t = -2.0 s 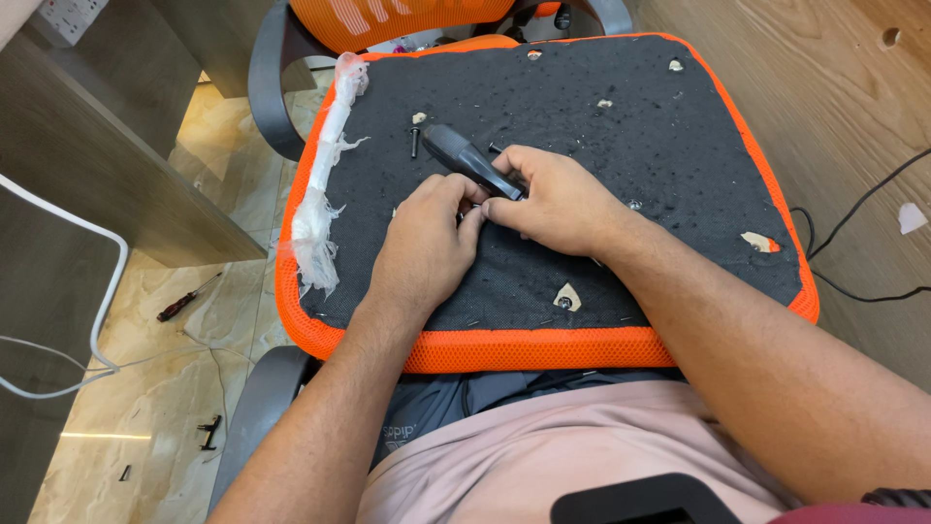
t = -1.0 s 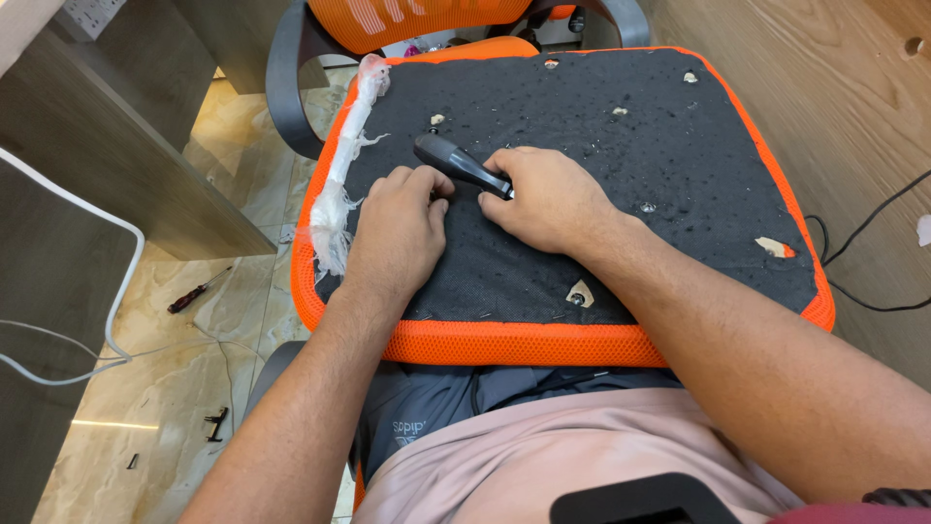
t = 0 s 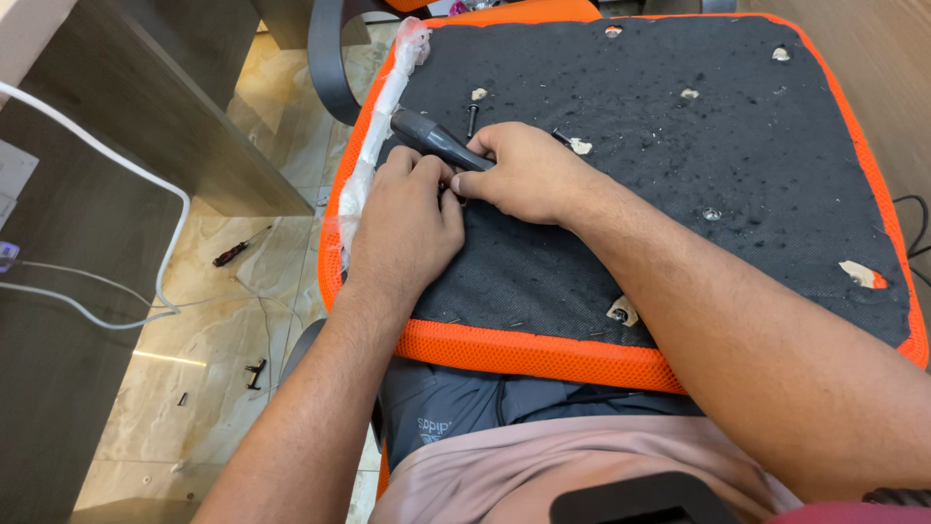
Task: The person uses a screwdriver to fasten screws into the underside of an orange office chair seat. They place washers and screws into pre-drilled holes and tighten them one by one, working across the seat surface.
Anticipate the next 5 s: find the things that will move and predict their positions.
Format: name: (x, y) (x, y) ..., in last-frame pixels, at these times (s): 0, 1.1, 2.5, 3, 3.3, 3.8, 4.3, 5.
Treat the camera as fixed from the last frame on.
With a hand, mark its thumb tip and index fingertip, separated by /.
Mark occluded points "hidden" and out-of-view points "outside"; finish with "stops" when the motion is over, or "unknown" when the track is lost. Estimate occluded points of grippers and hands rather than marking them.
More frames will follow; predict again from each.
orange chair seat with black underside: (618, 196) (641, 194) (686, 185) (669, 189) (676, 186) (683, 178) (711, 180) (696, 202)
large black-handled screwdriver: (454, 150) (523, 49) (543, 45) (546, 44) (537, 44) (518, 58) (572, 40) (587, 43)
left hand: (452, 193)/(447, 184) (488, 188)/(485, 177) (527, 186)/(508, 177) (522, 186)/(501, 181) (520, 190)/(498, 182) (518, 186)/(494, 181) (541, 181)/(519, 180) (540, 181)/(527, 175)
right hand: (453, 186)/(470, 183) (545, 81)/(540, 74) (524, 92)/(510, 61) (529, 104)/(507, 98) (525, 109)/(500, 103) (498, 133)/(505, 126) (536, 116)/(520, 108) (545, 122)/(535, 104)

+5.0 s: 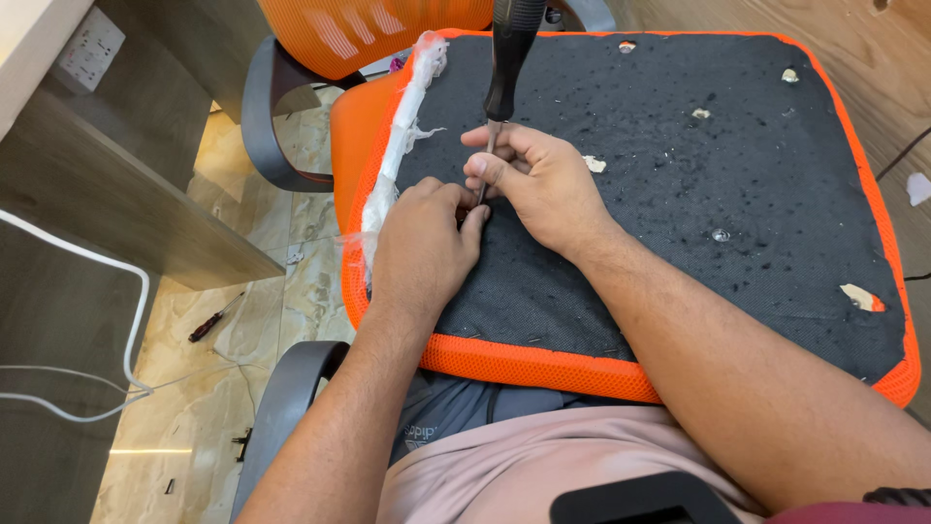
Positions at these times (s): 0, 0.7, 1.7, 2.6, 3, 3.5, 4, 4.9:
orange chair seat with black underside: (628, 211) (637, 208) (589, 215) (583, 224) (571, 225) (579, 221) stops
large black-handled screwdriver: (503, 84) (445, 103) (411, 118) (444, 120) (429, 130) (431, 120) (427, 134) (429, 132)
left hand: (485, 211)/(473, 208) (484, 213)/(464, 216) (441, 229)/(423, 232) (449, 234)/(438, 230) (436, 247)/(425, 243) (445, 236)/(432, 233) (440, 241)/(430, 238) (437, 245)/(432, 235)
right hand: (479, 159)/(468, 143) (461, 179)/(458, 173) (423, 190)/(414, 191) (440, 191)/(436, 190) (427, 201)/(417, 200) (435, 190)/(430, 189) (433, 198)/(423, 194) (431, 198)/(419, 190)

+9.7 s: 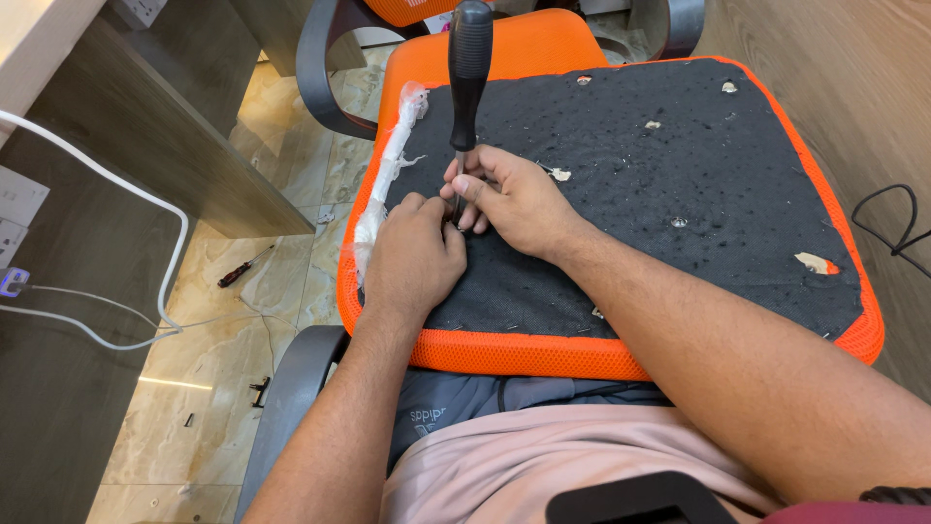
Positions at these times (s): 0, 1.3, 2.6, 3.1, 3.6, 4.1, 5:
orange chair seat with black underside: (604, 214) (604, 214) (604, 214) (604, 214) (604, 214) (604, 214) (518, 212)
large black-handled screwdriver: (465, 112) (451, 117) (454, 118) (483, 113) (520, 72) (572, 59) (745, 37)
small metal washer: (460, 227) (460, 227) (460, 227) (460, 227) (454, 227) (510, 194) (510, 194)
left hand: (450, 225)/(449, 218) (451, 224)/(451, 218) (451, 226)/(448, 219) (452, 230)/(452, 221) (443, 231)/(447, 222) (464, 196)/(467, 187) (594, 167)/(605, 159)
right hand: (458, 181)/(450, 179) (456, 183)/(445, 180) (454, 185)/(441, 181) (467, 176)/(463, 182) (494, 145)/(491, 152) (534, 121)/(530, 126) (678, 91)/(674, 92)

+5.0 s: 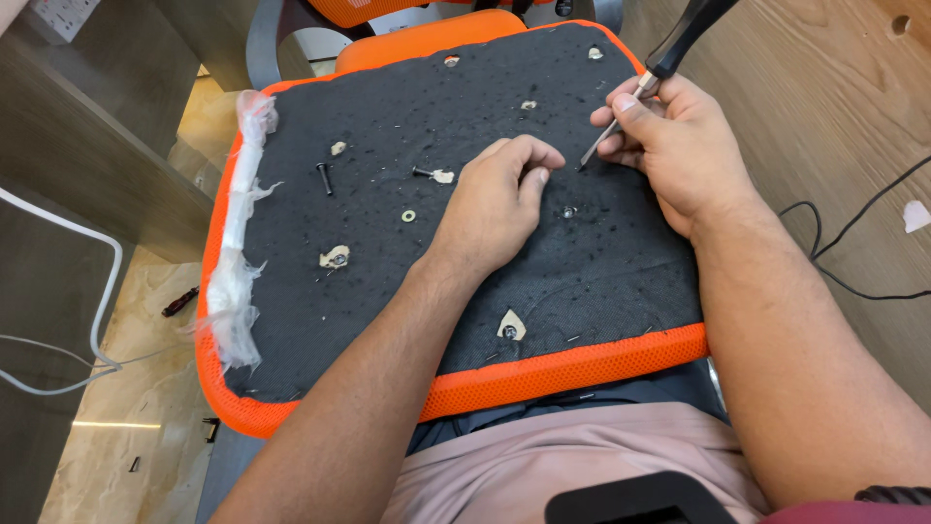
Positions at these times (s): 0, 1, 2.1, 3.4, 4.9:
orange chair seat with black underside: (465, 221) (443, 229) (445, 232) (445, 228) (459, 204)
large black-handled screwdriver: (678, 47) (630, 60) (597, 56) (522, 136) (535, 31)
left hand: (544, 173)/(554, 165) (433, 208)/(436, 195) (378, 219)/(366, 213) (275, 227)/(261, 216) (349, 270)/(340, 259)
right hand: (620, 98)/(616, 99) (582, 118)/(578, 122) (560, 119)/(558, 127) (565, 178)/(568, 174) (576, 85)/(579, 91)

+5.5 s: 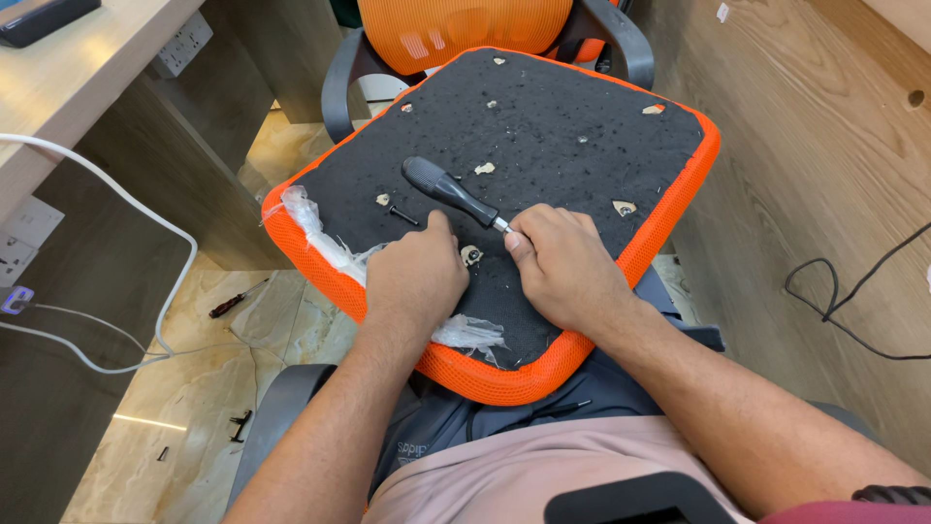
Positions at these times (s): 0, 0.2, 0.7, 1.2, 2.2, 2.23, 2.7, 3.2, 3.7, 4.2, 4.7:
orange chair seat with black underside: (498, 211) (487, 203) (468, 199) (474, 218) (495, 216) stops
large black-handled screwdriver: (465, 201) (476, 186) (506, 152) (475, 129) (546, 100) (547, 100) (551, 110) (546, 113) (540, 114) (490, 181) (500, 181)
long black screw: (403, 215) (403, 215) (403, 215) (403, 215) hidden hidden hidden hidden (457, 223) (468, 226) (467, 226)
short black screw: (438, 185) (438, 185) (438, 185) (438, 185) (438, 185) (438, 185) (516, 230) (531, 234) stops
left hand: (453, 242)/(438, 244) (450, 230)/(442, 232) (486, 255)/(451, 279) (578, 270)/(548, 306) (541, 231)/(529, 224) (540, 232)/(530, 224) (528, 243)/(534, 218) (497, 222)/(488, 194) (458, 229)/(452, 219) (464, 226)/(461, 222) (454, 228)/(461, 215)
right hand: (511, 237)/(512, 239) (523, 221)/(528, 224) (553, 180)/(552, 188) (517, 163)/(512, 181) (570, 149)/(554, 164) (571, 148)/(553, 163) (573, 157)/(557, 169) (572, 162)/(556, 173) (568, 164)/(553, 174) (532, 202)/(534, 199) (545, 211)/(545, 194)

